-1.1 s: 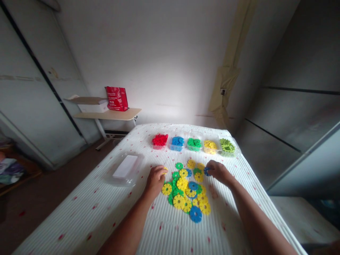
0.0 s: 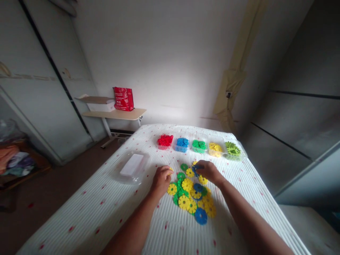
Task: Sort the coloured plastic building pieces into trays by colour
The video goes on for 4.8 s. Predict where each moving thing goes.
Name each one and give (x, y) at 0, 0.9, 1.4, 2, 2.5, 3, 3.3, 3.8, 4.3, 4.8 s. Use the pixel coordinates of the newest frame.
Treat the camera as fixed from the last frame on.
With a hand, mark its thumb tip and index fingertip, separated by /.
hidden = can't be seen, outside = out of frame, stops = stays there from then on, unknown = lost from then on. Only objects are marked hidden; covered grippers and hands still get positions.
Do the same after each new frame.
blue flower-shaped disc: (195, 170) (183, 142) hidden hidden hidden hidden hidden hidden hidden hidden
green flower-shaped disc: (202, 173) (202, 173) (202, 173) (202, 173) (202, 173) (203, 173) (205, 172) (188, 163) (186, 164) (202, 145)
green flower-shaped disc: (184, 167) (184, 167) (184, 167) (184, 167) (184, 167) (184, 167) (184, 167) (184, 167) (185, 166) (202, 145)
yellow flower-shaped disc: (171, 170) (169, 170) (169, 172) (183, 174) stops
left hand: (167, 176)/(173, 174) (166, 176)/(173, 174) (163, 176)/(169, 172) (173, 179)/(182, 172) (167, 176)/(174, 173) stops
right hand: (199, 172)/(196, 171) (191, 142)/(191, 138) (218, 169)/(215, 169) (215, 170)/(212, 170) (207, 170)/(204, 168) (205, 175)/(202, 173) (208, 174)/(206, 173) (190, 165)/(187, 162) (186, 168)/(184, 164) (206, 152)/(203, 150)

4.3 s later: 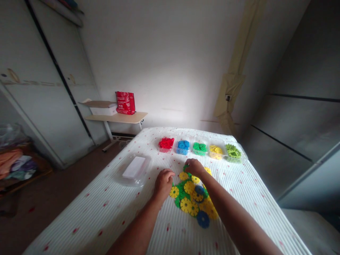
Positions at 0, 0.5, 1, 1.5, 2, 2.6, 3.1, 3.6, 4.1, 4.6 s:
green flower-shaped disc: (187, 166) (202, 147) hidden hidden hidden hidden hidden hidden hidden hidden
green flower-shaped disc: (186, 169) (202, 148) hidden hidden hidden hidden hidden hidden hidden hidden
yellow flower-shaped disc: (208, 171) (208, 171) (208, 171) (208, 172) (207, 170) (219, 148) hidden hidden hidden hidden
blue flower-shaped disc: (203, 220) (203, 220) (203, 220) (203, 220) (203, 220) (203, 220) (203, 219) (210, 204) (216, 192) (216, 192)
blue flower-shaped disc: (199, 190) (199, 190) (199, 190) (199, 190) (199, 190) (199, 190) (198, 189) (206, 182) (213, 177) (213, 177)
left hand: (169, 178)/(175, 176) (168, 178)/(175, 176) (168, 178)/(175, 176) (168, 178)/(175, 176) (168, 178)/(175, 176) (168, 177)/(175, 175) (182, 187)/(185, 187) (179, 184)/(185, 181) (170, 178)/(176, 176) (163, 187)/(171, 181)
right hand: (187, 170)/(185, 167) (207, 154)/(204, 153) (213, 173)/(212, 170) (211, 177)/(211, 175) (208, 172)/(208, 169) (219, 150)/(219, 146) (201, 208)/(197, 193) (207, 190)/(204, 182) (220, 181)/(216, 177) (221, 179)/(218, 177)

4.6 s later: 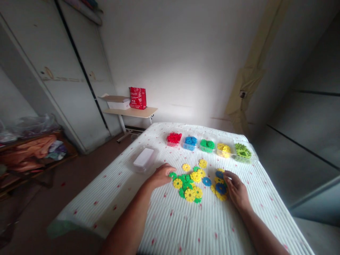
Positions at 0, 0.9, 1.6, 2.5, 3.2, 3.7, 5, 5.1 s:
blue flower-shaped disc: (219, 174) (219, 174) (219, 174) (219, 174) (219, 174) (219, 174) (222, 180) (219, 188)
green flower-shaped disc: (173, 175) (180, 177) (177, 172) (182, 170) (184, 174) (208, 145) hidden hidden
left hand: (168, 178)/(176, 174) (178, 183)/(184, 178) (176, 174)/(176, 171) (182, 173)/(182, 170) (182, 169)/(183, 165) (179, 168)/(180, 167) (190, 188)/(192, 177) (190, 188)/(192, 177)
right hand: (226, 177)/(223, 174) (224, 178)/(221, 176) (223, 178)/(220, 177) (187, 174)/(185, 173) (185, 177)/(187, 177) (212, 147)/(212, 145) (225, 189)/(217, 182) (225, 193)/(215, 187)

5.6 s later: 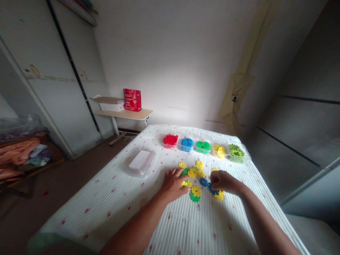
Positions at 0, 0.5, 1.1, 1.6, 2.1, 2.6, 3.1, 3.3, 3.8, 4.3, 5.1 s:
blue flower-shaped disc: (213, 188) (187, 142) hidden hidden hidden hidden hidden hidden hidden hidden hidden
blue flower-shaped disc: (203, 182) (203, 182) (203, 182) (190, 140) hidden hidden hidden hidden hidden hidden hidden
yellow flower-shaped disc: hidden hidden hidden (203, 175) (203, 175) (203, 175) (203, 176) (207, 171) (218, 148) hidden hidden
yellow flower-shaped disc: (215, 170) (215, 170) (215, 170) (215, 170) (215, 170) (215, 170) (215, 170) (215, 170) (215, 170) (215, 171) (200, 163)
left hand: (188, 190)/(190, 179) (189, 189)/(189, 178) (187, 186)/(187, 176) (189, 187)/(186, 177) (184, 182)/(185, 177) (178, 175)/(180, 175) (178, 176)/(180, 175) (177, 176)/(180, 175) (177, 177)/(180, 176) (181, 182)/(186, 179) (179, 178)/(183, 178)
right hand: (215, 189)/(214, 186) (197, 147)/(197, 144) (206, 184)/(205, 181) (195, 144)/(194, 142) (195, 177)/(192, 171) (207, 169)/(206, 166) (204, 180)/(203, 175) (208, 173)/(207, 170) (218, 156)/(216, 154) (214, 173)/(216, 171) (199, 166)/(199, 163)

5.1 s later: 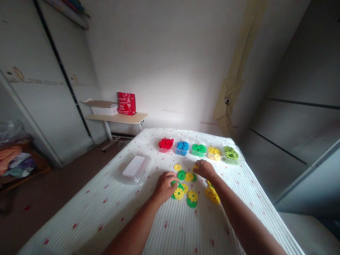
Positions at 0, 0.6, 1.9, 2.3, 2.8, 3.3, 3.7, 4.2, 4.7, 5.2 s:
yellow flower-shaped disc: (196, 167) (213, 151) hidden hidden hidden hidden hidden hidden hidden hidden
yellow flower-shaped disc: (197, 166) (213, 150) hidden hidden hidden hidden hidden hidden hidden hidden
green flower-shaped disc: (215, 186) (215, 186) (201, 184) (189, 197) (194, 192) (196, 192) (193, 201) (202, 143) hidden hidden
green flower-shaped disc: (192, 203) (192, 203) (192, 203) (192, 203) (192, 203) (192, 203) (192, 203) (202, 144) hidden hidden
left hand: (176, 183)/(179, 182) (175, 183)/(179, 182) (171, 178)/(175, 179) (171, 178)/(175, 178) (171, 178)/(175, 178) (171, 178)/(175, 178) (171, 178)/(175, 179) (171, 178)/(175, 179) (173, 187)/(174, 183) (175, 182)/(180, 183)
right hand: (196, 169)/(196, 166) (211, 159)/(210, 156) (200, 186)/(203, 185) (194, 206)/(190, 196) (197, 199)/(194, 192) (198, 199)/(197, 195) (195, 212)/(193, 204) (200, 152)/(200, 148) (221, 194)/(218, 184) (205, 177)/(199, 175)

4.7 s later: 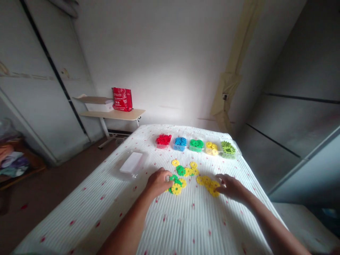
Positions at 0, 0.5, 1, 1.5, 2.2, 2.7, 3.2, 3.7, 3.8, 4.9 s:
yellow flower-shaped disc: (175, 163) (175, 163) (175, 163) (175, 163) (175, 163) (175, 163) (175, 163) (178, 163) (177, 164) (195, 164)
green flower-shaped disc: hidden hidden hidden (190, 167) (183, 169) (195, 144) hidden hidden hidden hidden
left hand: (171, 182)/(172, 179) (173, 178)/(177, 178) (172, 179)/(176, 179) (169, 175)/(174, 176) (170, 175)/(174, 176) (170, 175)/(174, 176) (169, 175)/(174, 175) (173, 168)/(181, 163) (174, 168)/(179, 164) (195, 168)/(198, 161)
right hand: (218, 188)/(214, 178) (202, 171)/(197, 170) (194, 176)/(194, 171) (193, 171)/(192, 166) (183, 173)/(183, 168) (194, 146)/(196, 144) (211, 164)/(209, 167) (212, 166)/(210, 169) (212, 166)/(210, 169) (217, 164)/(213, 165)

